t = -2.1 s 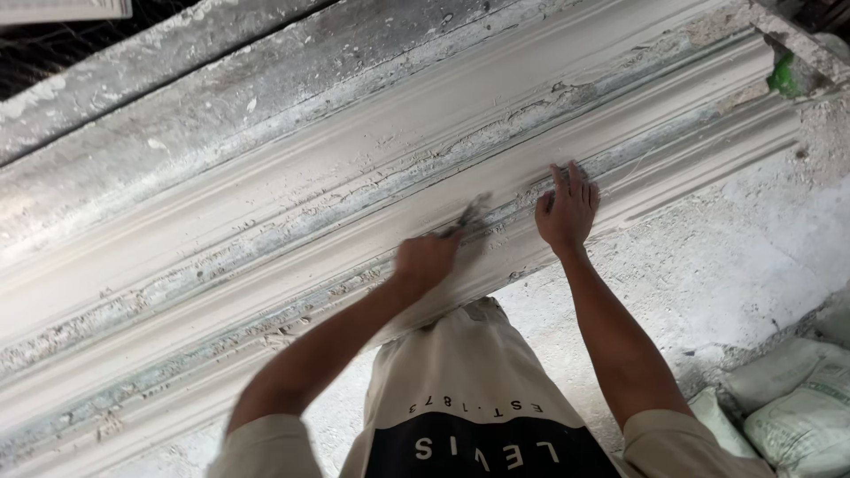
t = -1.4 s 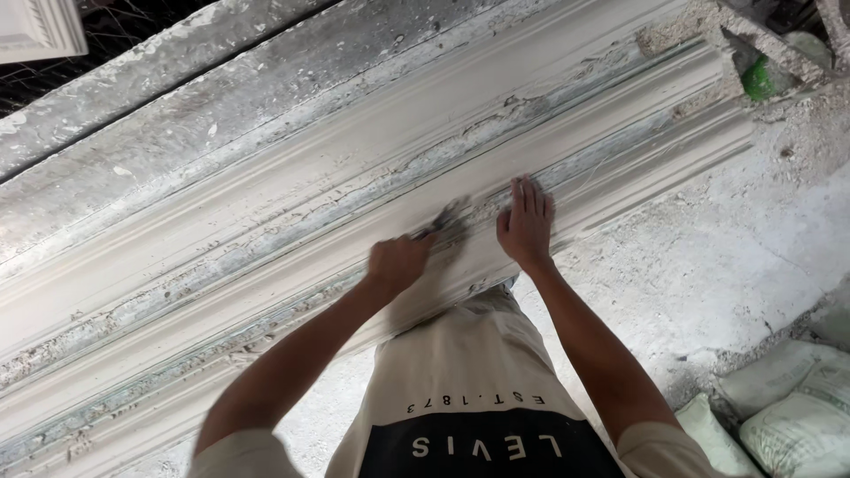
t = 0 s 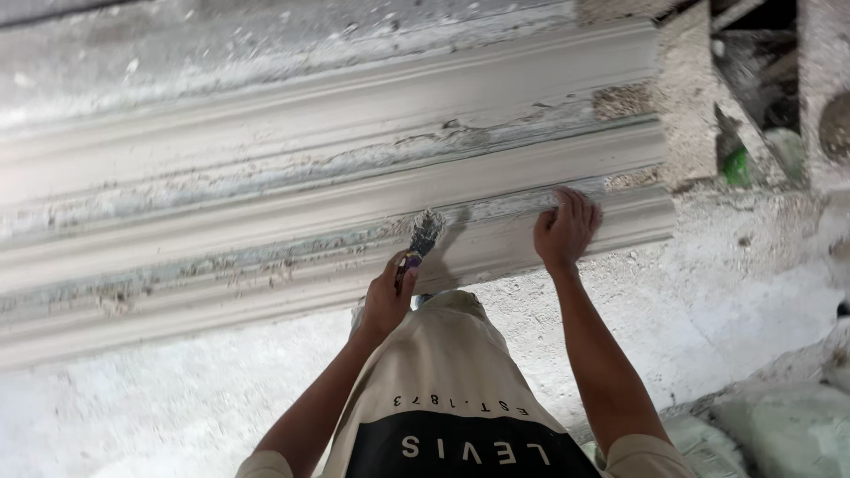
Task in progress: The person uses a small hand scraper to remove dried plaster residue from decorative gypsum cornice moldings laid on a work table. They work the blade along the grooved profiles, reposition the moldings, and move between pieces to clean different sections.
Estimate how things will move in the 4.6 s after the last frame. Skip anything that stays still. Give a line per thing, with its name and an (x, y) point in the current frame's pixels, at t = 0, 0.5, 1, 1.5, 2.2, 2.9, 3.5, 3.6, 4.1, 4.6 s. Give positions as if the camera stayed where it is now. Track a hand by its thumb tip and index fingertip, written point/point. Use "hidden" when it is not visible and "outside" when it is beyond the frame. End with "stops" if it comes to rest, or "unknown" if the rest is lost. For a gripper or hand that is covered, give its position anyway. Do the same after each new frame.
small hand scraper with purple handle: (418, 248) (309, 289) (149, 395) (70, 472) outside outside outside outside outside outside
left hand: (412, 271)/(406, 251) (318, 310)/(306, 296) (169, 412)/(163, 402) (85, 477)/(90, 469) outside outside outside outside outside outside
right hand: (552, 205)/(556, 187) (483, 214)/(477, 199) (233, 307)/(213, 307) (68, 374)/(50, 381) outside outside outside outside outside outside

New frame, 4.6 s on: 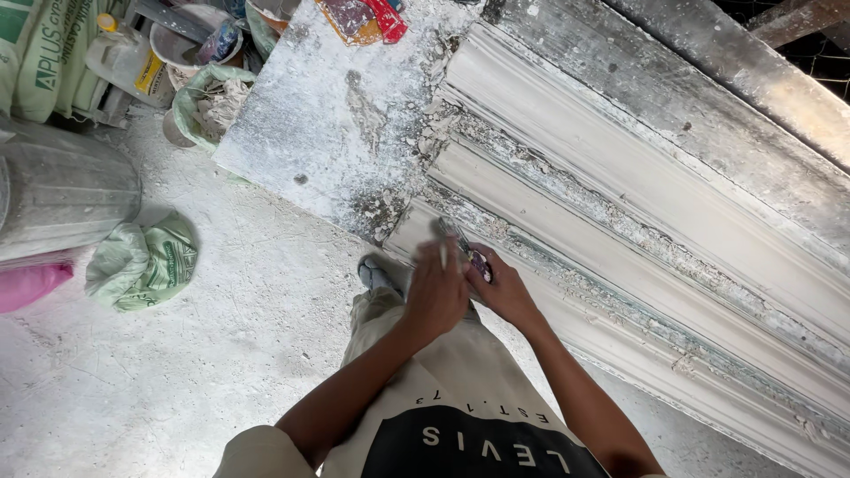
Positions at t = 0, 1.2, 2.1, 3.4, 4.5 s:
small hand scraper with purple handle: (464, 248) (473, 244) (446, 228) (449, 237) (478, 252)
left hand: (463, 277)/(455, 236) (459, 244)/(443, 233) (435, 235)/(424, 220) (462, 257)/(456, 250) (454, 236)/(472, 240)
right hand: (464, 266)/(471, 244) (482, 258)/(475, 240) (459, 244)/(451, 223) (481, 303)/(466, 270) (555, 330)/(614, 353)

